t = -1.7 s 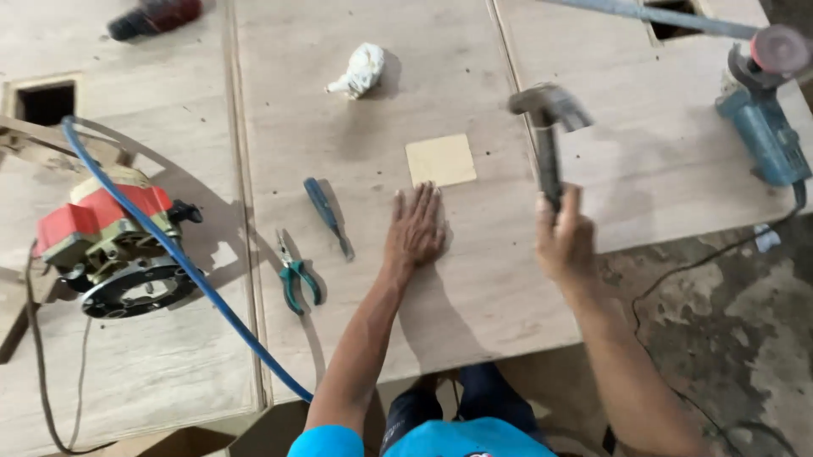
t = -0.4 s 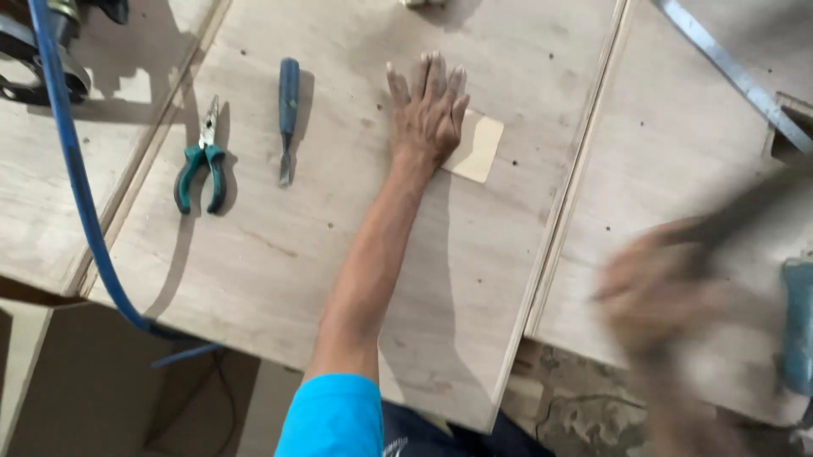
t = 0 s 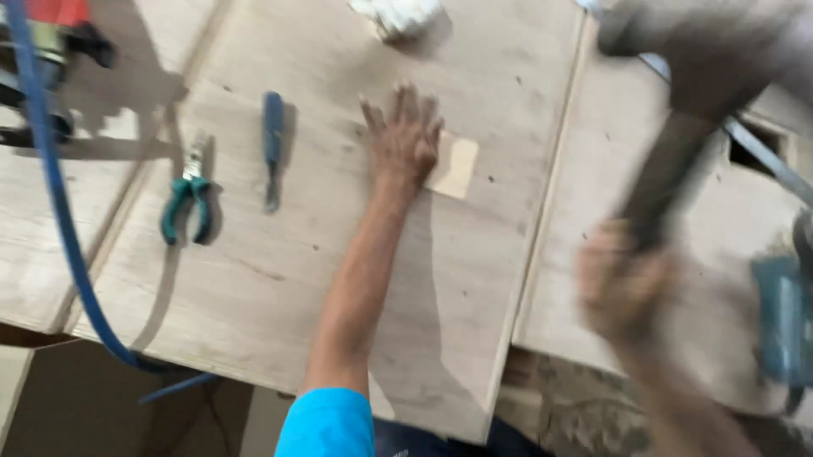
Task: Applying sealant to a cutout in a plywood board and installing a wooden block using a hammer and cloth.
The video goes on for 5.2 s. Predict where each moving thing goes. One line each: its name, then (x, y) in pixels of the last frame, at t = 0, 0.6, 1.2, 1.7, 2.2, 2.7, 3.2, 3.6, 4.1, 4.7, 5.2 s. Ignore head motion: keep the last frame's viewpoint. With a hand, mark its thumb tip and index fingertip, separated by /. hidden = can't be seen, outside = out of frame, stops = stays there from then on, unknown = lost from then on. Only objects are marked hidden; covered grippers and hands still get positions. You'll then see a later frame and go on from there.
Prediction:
claw hammer with dark handle: (676, 146) (501, 219) (476, 220) (504, 199) (511, 143) (536, 119) (500, 170) (482, 246) (500, 214) (535, 188) (516, 196)
left hand: (444, 126)/(436, 96) (440, 127)/(430, 106) (416, 158)/(419, 136) (408, 156)/(417, 132) (406, 161)/(413, 136) (398, 160)/(398, 136) (408, 186)/(401, 149) (400, 167)/(403, 142) (404, 165)/(402, 139) (416, 215)/(421, 172) (418, 214)/(423, 176)
right hand: (613, 248)/(593, 241) (512, 263)/(523, 276) (486, 257)/(504, 269) (509, 226)/(535, 209) (517, 210)/(540, 216) (525, 199)/(540, 206) (533, 237)/(542, 227) (523, 235)/(525, 238) (510, 259)/(519, 268) (541, 234)/(555, 247) (535, 231)/(545, 247)

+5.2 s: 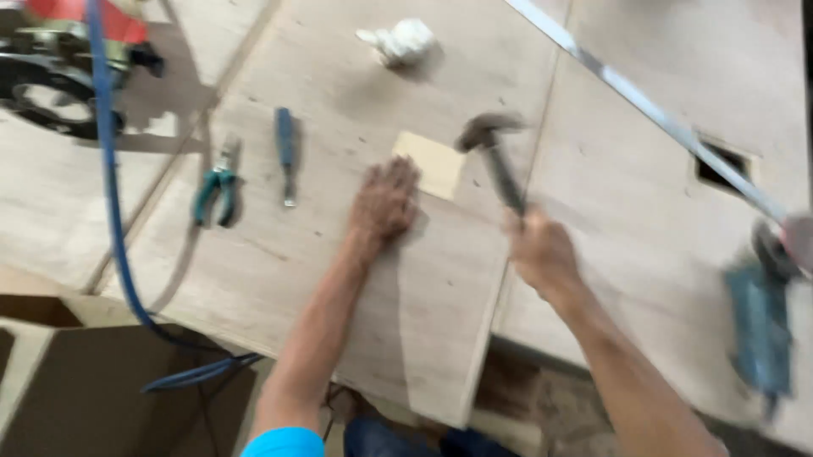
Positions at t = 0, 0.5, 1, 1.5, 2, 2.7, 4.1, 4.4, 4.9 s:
claw hammer with dark handle: (503, 175) (514, 156) (516, 168) (481, 191) (469, 200) (447, 169) (448, 153) (489, 153) (506, 154)
left hand: (418, 198)/(423, 165) (422, 199)/(425, 165) (417, 199)/(411, 159) (408, 199)/(404, 171) (400, 197)/(395, 171) (476, 267)/(469, 228) (479, 244)/(465, 201) (453, 232)/(451, 212) (398, 208)/(394, 170)
right hand: (520, 204)/(532, 222) (524, 193)/(538, 212) (521, 199)/(536, 214) (497, 217)/(513, 233) (481, 234)/(489, 241) (462, 196)/(480, 210) (484, 177)/(494, 184) (499, 189)/(511, 206) (496, 199)/(505, 208)

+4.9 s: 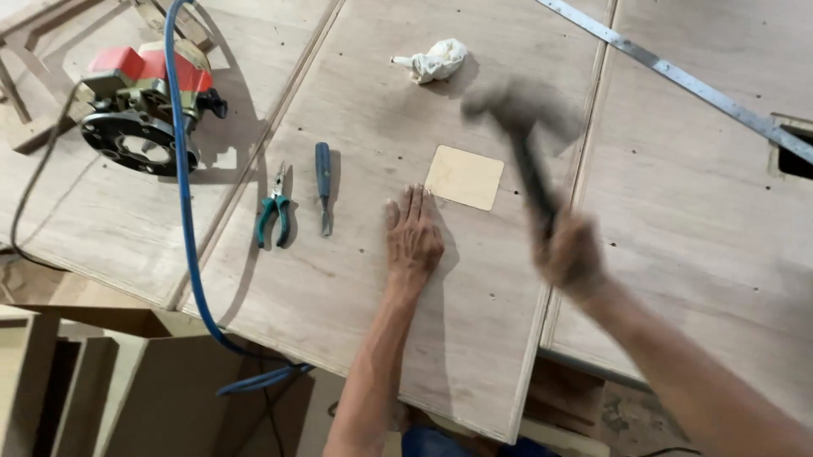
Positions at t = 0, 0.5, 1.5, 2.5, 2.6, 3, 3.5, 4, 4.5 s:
claw hammer with dark handle: (533, 175) (600, 275) (626, 277) (518, 239) (503, 234) (499, 247) (497, 220) (521, 214) (505, 252)
left hand: (429, 231)/(425, 194) (454, 244)/(456, 202) (501, 259)/(497, 211) (444, 237)/(449, 193) (447, 236)/(452, 195) (449, 236)/(450, 192) (422, 225)/(425, 181) (427, 232)/(424, 192) (426, 242)/(429, 208)
right hand: (525, 220)/(536, 229) (601, 297)/(595, 329) (628, 278)/(606, 319) (505, 265)/(519, 272) (499, 262)/(507, 276) (498, 265)/(511, 278) (489, 256)/(497, 268) (494, 260)/(505, 275) (495, 282)/(505, 298)

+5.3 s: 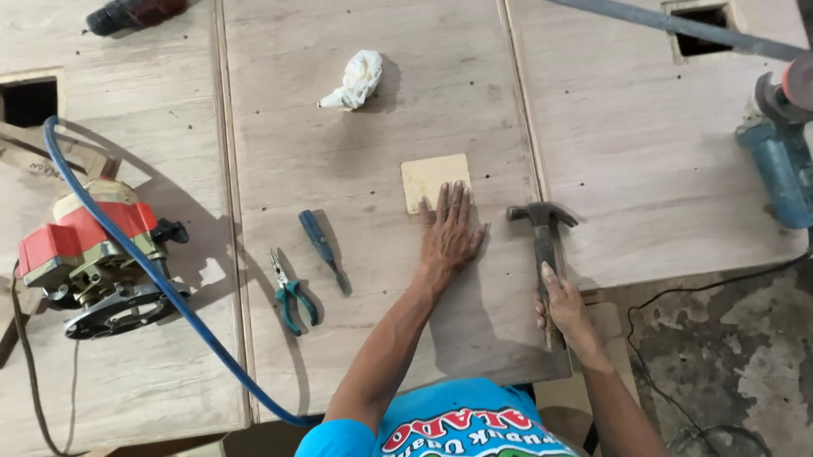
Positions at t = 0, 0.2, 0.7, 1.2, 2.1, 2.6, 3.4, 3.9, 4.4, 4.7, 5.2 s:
claw hammer with dark handle: (545, 254) (536, 238) (511, 186) (494, 190) (550, 224) (548, 219) (498, 195) (553, 257) (557, 258) stops
left hand: (484, 229)/(467, 191) (473, 232)/(447, 197) (455, 244)/(429, 204) (457, 240)/(429, 203) (496, 207)/(473, 172) (499, 244)/(482, 202) (482, 253)/(451, 211) (447, 240)/(418, 207) (484, 175)/(453, 138) (480, 179)/(463, 147) (450, 210)/(422, 181)
right hand: (542, 268)/(531, 294) (529, 255)/(527, 274) (513, 226)/(531, 223) (509, 225)/(519, 232) (545, 234)/(536, 259) (543, 226)/(534, 248) (511, 227)/(523, 224) (551, 268)/(545, 297) (553, 268)/(549, 297) (558, 274)/(553, 294) (555, 271)/(552, 291)

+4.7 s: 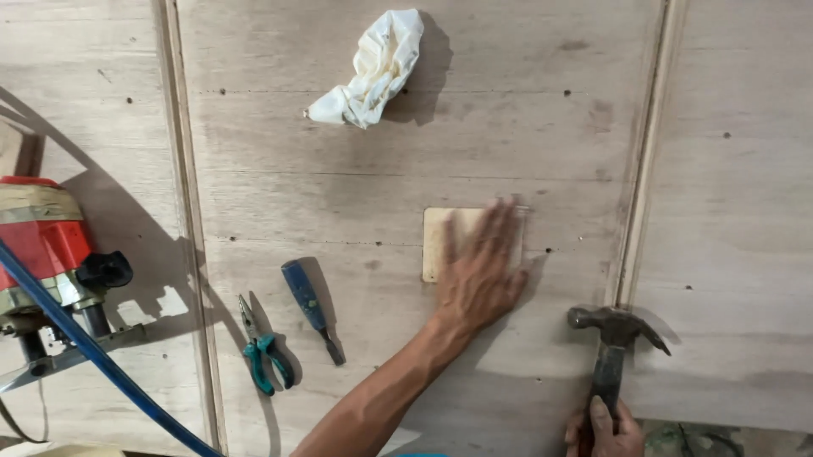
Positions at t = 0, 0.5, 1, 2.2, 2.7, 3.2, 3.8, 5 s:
claw hammer with dark handle: (608, 373) (609, 369) (590, 330) (564, 241) (626, 301) (627, 306) (578, 418) (514, 400)
left hand: (530, 261)/(518, 207) (474, 303)/(444, 256) (495, 332)/(470, 286) (507, 366)/(471, 300) (511, 347)/(487, 287) (459, 334)/(427, 280) (516, 337)/(498, 281) (488, 321)/(466, 281)
right hand: (598, 390)/(583, 408) (595, 385)/(583, 406) (577, 356)/(575, 364) (559, 283)/(571, 283) (615, 316)/(604, 338) (618, 320)/(601, 346) (565, 442)/(574, 426) outside

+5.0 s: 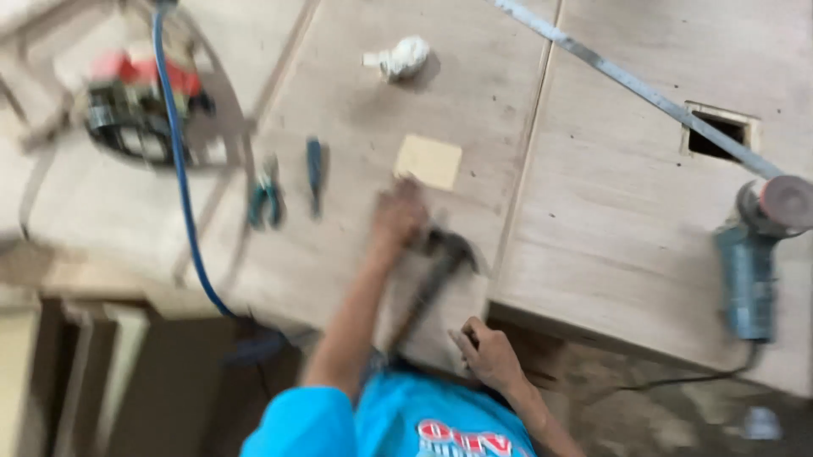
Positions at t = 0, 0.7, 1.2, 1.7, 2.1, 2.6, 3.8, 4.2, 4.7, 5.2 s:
white cloth-wrapped glue bottle: (401, 58) (401, 58) (401, 58) (401, 58) (401, 58) (401, 58) (399, 51) (461, 120) (443, 148) (442, 153)
left hand: (425, 202)/(417, 180) (425, 243)/(408, 238) unknown
right hand: (455, 331)/(468, 345) (612, 273)/(618, 277) (619, 270)/(621, 277) (598, 271)/(603, 280) (617, 267)/(621, 278) (620, 265)/(628, 274) (379, 69)/(375, 47) (429, 121)/(433, 118) (409, 154)/(423, 142) (410, 155)/(423, 146)

